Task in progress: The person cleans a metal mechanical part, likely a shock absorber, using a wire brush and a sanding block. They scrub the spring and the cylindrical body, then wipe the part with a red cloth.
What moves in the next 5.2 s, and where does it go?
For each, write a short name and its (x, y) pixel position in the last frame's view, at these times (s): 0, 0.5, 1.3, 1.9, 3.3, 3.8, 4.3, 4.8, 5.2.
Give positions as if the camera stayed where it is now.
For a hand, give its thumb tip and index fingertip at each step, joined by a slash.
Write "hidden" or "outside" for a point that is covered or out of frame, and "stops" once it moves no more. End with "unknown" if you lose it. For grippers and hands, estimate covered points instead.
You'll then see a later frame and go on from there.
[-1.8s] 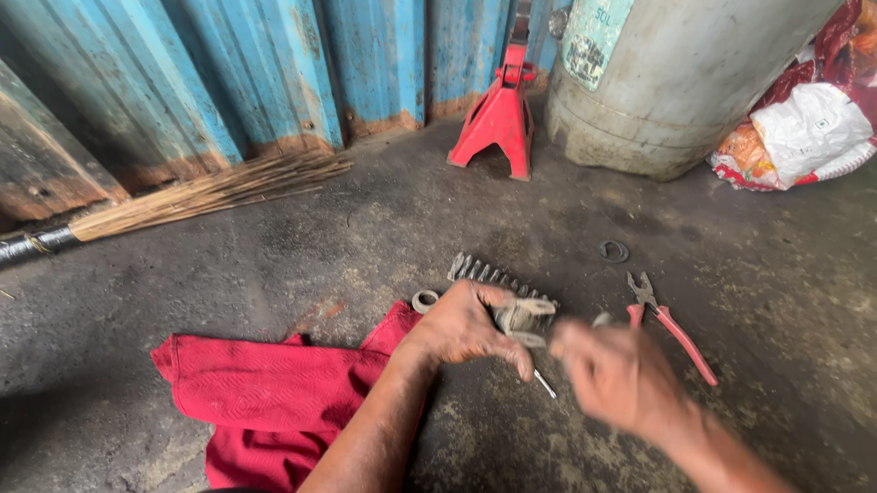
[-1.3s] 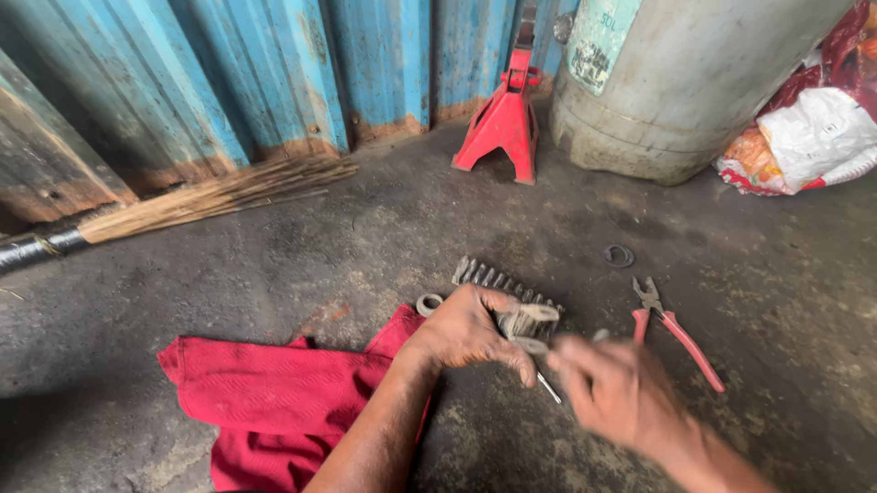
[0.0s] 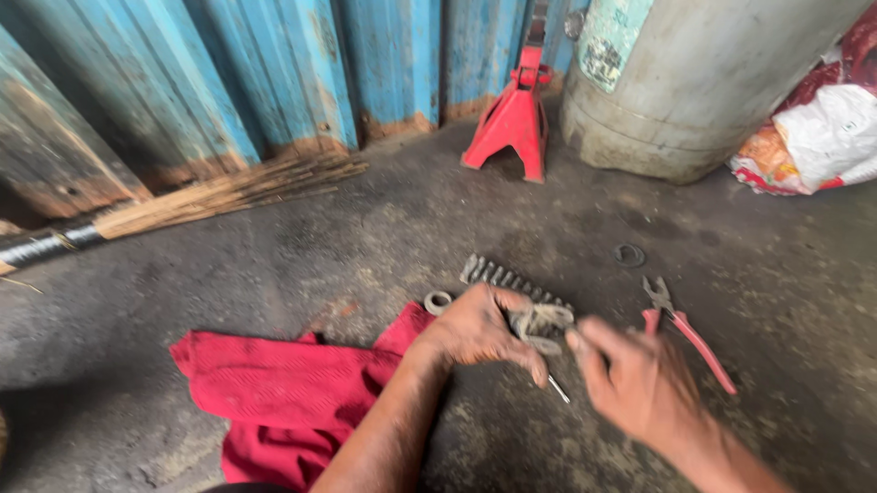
metal shock absorber with forked end: (530, 325) (528, 323) (541, 349) (542, 353) (530, 344) (520, 341) (527, 344) (553, 317) (551, 316)
folded gray sandpaper: (563, 329) (559, 320) (569, 363) (568, 365) (555, 347) (613, 323) (591, 315) (605, 325) (606, 323)
left hand: (540, 373)/(555, 342) (541, 373)/(557, 335) (547, 404)/(566, 363) (547, 410)/(558, 369) (545, 399)/(555, 361) (550, 396)/(540, 348) (564, 397)/(547, 348) (597, 352)/(571, 335) (593, 350)/(567, 331)
right hand: (574, 349)/(585, 360) (572, 349)/(587, 360) (579, 373)/(593, 410) (576, 377)/(592, 409) (562, 363)/(564, 373) (623, 329)/(616, 313) (603, 330)/(614, 329) (600, 323)/(605, 322) (607, 330)/(612, 327)

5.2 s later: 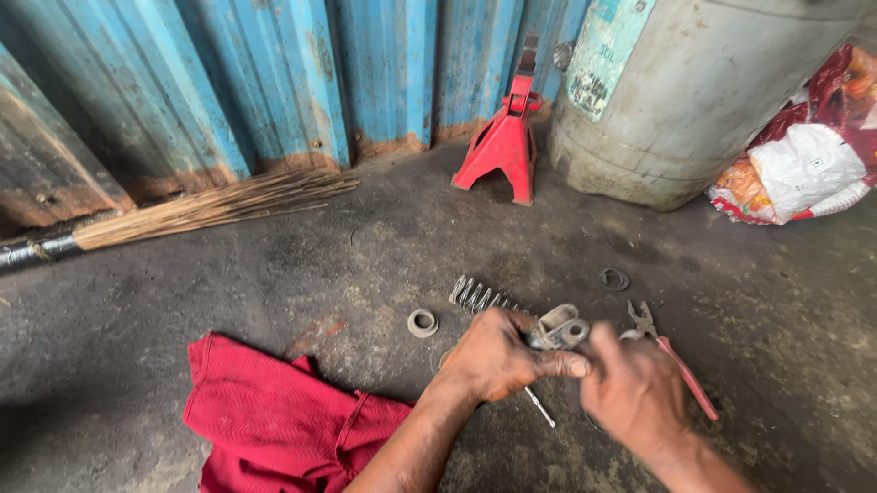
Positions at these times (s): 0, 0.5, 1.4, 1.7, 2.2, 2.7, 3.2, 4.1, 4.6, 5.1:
metal shock absorber with forked end: (543, 336) (541, 340) (541, 336) (545, 331) (535, 327) (530, 342) (529, 343) (520, 346) (534, 358) (525, 341)
folded gray sandpaper: (595, 342) (591, 348) (587, 347) (585, 312) (580, 321) (575, 331) (570, 342) (570, 327) (555, 337) (566, 340)
left hand: (585, 370)/(557, 350) (580, 373)/(552, 357) (577, 368)/(547, 355) (576, 371)/(552, 353) (574, 360)/(548, 355) (566, 359)/(552, 357) (560, 354)/(550, 359) (551, 368)/(547, 362) (562, 395)/(563, 368) (545, 390)/(553, 351)
right hand: (596, 349)/(601, 347) (587, 350)/(589, 340) (574, 349)/(578, 335) (590, 334)/(597, 337) (592, 348)/(596, 355) (579, 346)/(586, 346) (586, 346)/(593, 343) (577, 347)/(572, 324) (569, 352)/(558, 331) (580, 356)/(583, 338)

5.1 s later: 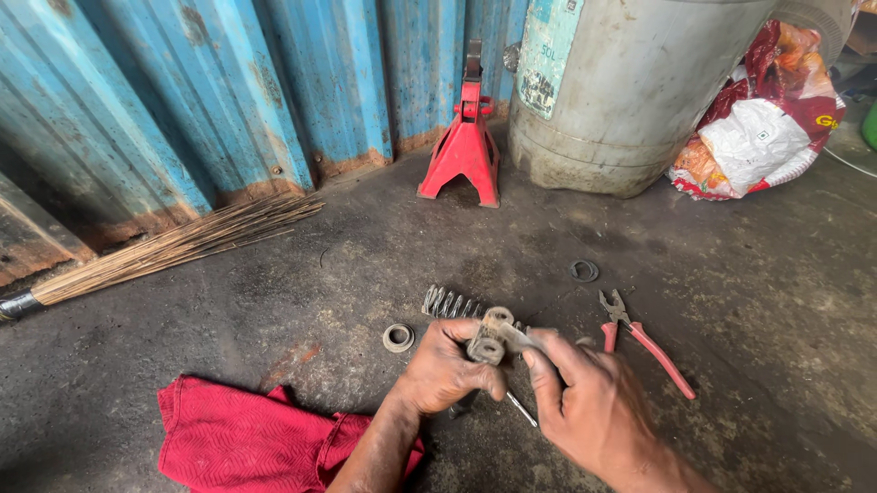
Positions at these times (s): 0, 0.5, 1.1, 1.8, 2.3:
right hand: (535, 354)/(537, 335) (531, 353)/(535, 340) (527, 365)/(537, 362) (541, 361)/(534, 328) (532, 358)/(520, 340)

